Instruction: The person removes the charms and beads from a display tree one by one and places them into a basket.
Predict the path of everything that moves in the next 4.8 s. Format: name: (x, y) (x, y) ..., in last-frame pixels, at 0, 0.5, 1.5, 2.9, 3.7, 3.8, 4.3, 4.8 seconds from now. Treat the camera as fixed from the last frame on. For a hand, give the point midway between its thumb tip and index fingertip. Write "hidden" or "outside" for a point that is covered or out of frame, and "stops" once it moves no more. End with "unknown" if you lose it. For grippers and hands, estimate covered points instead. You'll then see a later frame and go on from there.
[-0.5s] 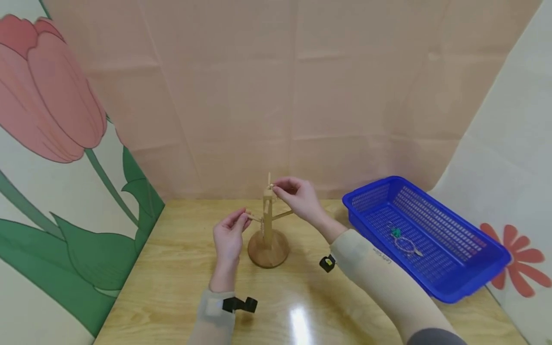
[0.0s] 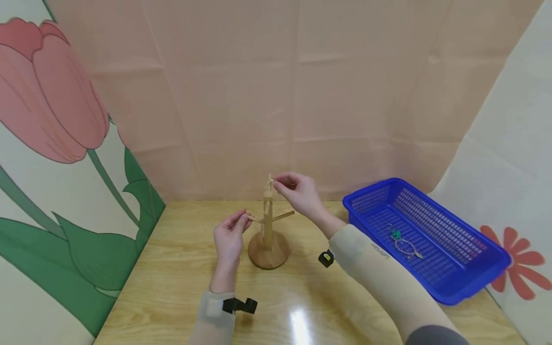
pale yellow bead bracelet: (268, 187) (268, 183) (269, 178) (291, 181) (316, 191) (322, 191) (347, 193) (368, 190)
right hand: (284, 182) (282, 177) (283, 172) (305, 176) (331, 186) (336, 186) (361, 186) (383, 183)

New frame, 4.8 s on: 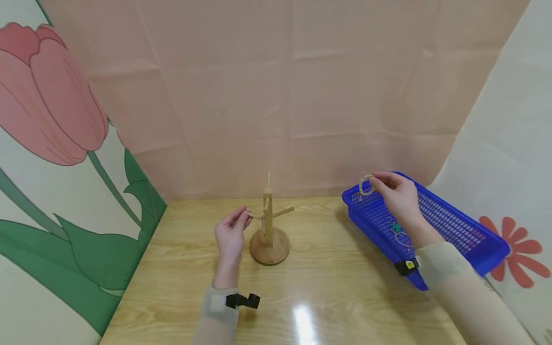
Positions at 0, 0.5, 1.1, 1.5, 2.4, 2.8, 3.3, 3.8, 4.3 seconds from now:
pale yellow bead bracelet: (367, 185) (384, 186) (393, 200) (392, 211) (389, 226) (388, 226) (387, 224) (387, 222) (382, 223)
right hand: (382, 177) (400, 178) (406, 192) (404, 204) (398, 218) (397, 218) (397, 216) (397, 213) (398, 207)

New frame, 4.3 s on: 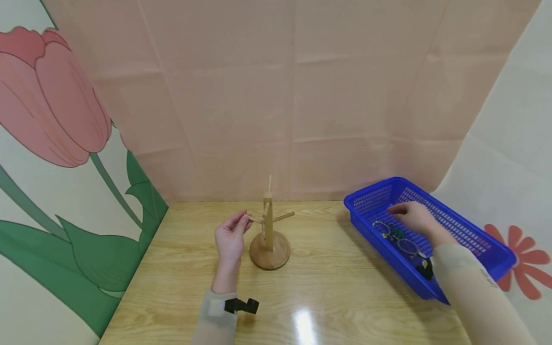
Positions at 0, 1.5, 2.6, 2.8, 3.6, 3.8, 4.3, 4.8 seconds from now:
wooden display tree: (269, 229) (269, 230) (271, 230) (271, 229) (276, 226) stops
left hand: (257, 213) (251, 210) (278, 215) (276, 214) (265, 202) (263, 198) (262, 190) (261, 188)
right hand: (401, 213) (368, 191) (338, 205) (337, 205) (335, 208) (335, 208) (330, 211) (316, 220)

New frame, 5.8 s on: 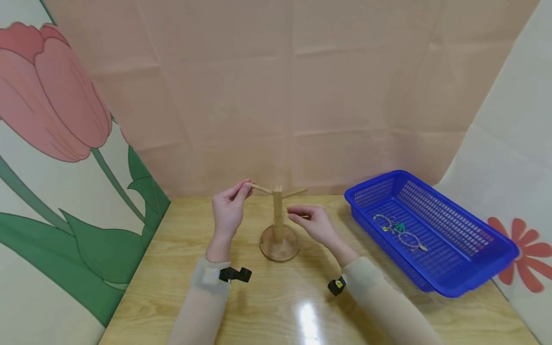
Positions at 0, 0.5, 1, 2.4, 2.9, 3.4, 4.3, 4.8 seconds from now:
pink bead bracelet with charm: hidden hidden (285, 217) (287, 207) (292, 200) (301, 199) (320, 192) (344, 197)
right hand: (299, 213) (295, 215) (295, 218) (299, 206) (306, 193) (311, 191) (332, 185) (359, 191)

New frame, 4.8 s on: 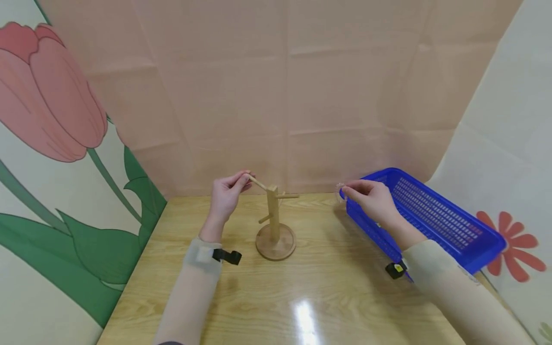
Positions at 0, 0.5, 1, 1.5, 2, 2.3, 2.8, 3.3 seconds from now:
pink bead bracelet with charm: (340, 194) (372, 198) (389, 195) (404, 206) (413, 221) (412, 222) (411, 221) (408, 220)
right hand: (354, 188) (386, 193) (404, 189) (417, 201) (428, 216) (425, 218) (426, 213) (422, 211)

